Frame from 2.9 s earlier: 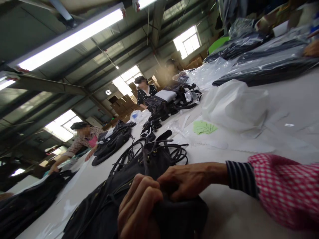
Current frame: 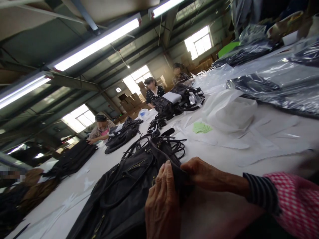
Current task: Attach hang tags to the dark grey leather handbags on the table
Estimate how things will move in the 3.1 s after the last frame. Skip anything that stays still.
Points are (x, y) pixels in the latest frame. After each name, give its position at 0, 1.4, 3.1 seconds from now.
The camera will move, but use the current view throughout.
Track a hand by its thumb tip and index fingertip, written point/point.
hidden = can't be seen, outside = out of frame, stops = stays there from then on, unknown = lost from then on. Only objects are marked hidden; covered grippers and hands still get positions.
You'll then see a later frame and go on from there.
dark grey leather handbag: (129, 193) (132, 186) (143, 189)
left hand: (168, 187)/(170, 163) (175, 190)/(174, 174) unknown
right hand: (185, 186)/(184, 186) (167, 169)/(172, 166) (160, 144)/(161, 144)

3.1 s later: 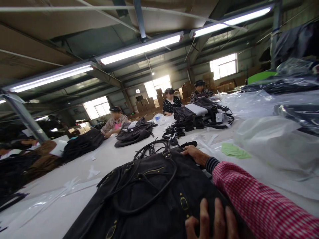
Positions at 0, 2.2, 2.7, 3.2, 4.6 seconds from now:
dark grey leather handbag: (152, 199) (138, 193) (134, 230) (125, 237) outside
right hand: (179, 154)/(180, 154) (138, 171)/(145, 174) (132, 217)/(126, 205) unknown

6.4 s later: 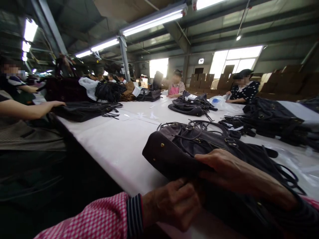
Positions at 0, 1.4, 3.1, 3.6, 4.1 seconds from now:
dark grey leather handbag: (219, 166) (196, 161) (192, 152) (194, 156) (190, 155)
left hand: (196, 206)/(210, 207) (160, 170)/(154, 153) (151, 167)/(150, 157) (145, 168)/(148, 157) (157, 140)/(156, 137)
right hand: (204, 173)/(200, 173) (175, 175)/(176, 157) unknown

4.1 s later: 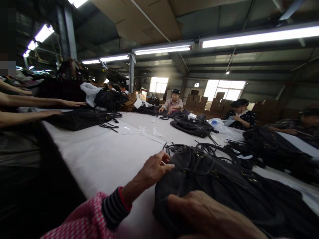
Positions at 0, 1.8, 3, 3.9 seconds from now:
dark grey leather handbag: (227, 198) (238, 197) (225, 205) (220, 202)
left hand: (174, 167)/(171, 163) (192, 149)/(191, 147) (193, 178)/(184, 181) (182, 226)/(184, 203)
right hand: (173, 218)/(178, 220) (195, 152)/(193, 152) (186, 161)/(180, 156) (185, 168)/(176, 160)

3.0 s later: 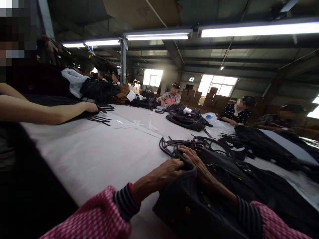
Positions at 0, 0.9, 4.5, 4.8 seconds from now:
dark grey leather handbag: (227, 199) (226, 198) (251, 212) (242, 212)
left hand: (195, 174)/(185, 177) (186, 226)/(187, 201) (182, 201)/(172, 191) (180, 209)/(187, 173)
right hand: (185, 155)/(178, 150) (185, 164)/(176, 155) (178, 166)/(183, 180) (181, 165)/(177, 178)

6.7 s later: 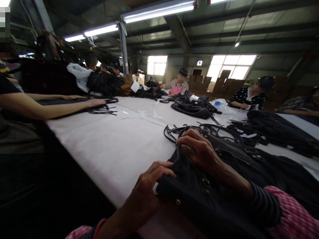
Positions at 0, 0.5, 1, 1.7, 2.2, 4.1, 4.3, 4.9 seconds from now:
dark grey leather handbag: (232, 185) (237, 183) (242, 189) (227, 185) (225, 184) (212, 183) (219, 185) (233, 186)
right hand: (184, 148)/(175, 144) (182, 173)/(178, 166) (180, 168)/(179, 164) (178, 206)/(187, 192) (182, 194)/(181, 196) (180, 185)/(178, 185) (180, 176)/(181, 177) (176, 168)/(179, 169)

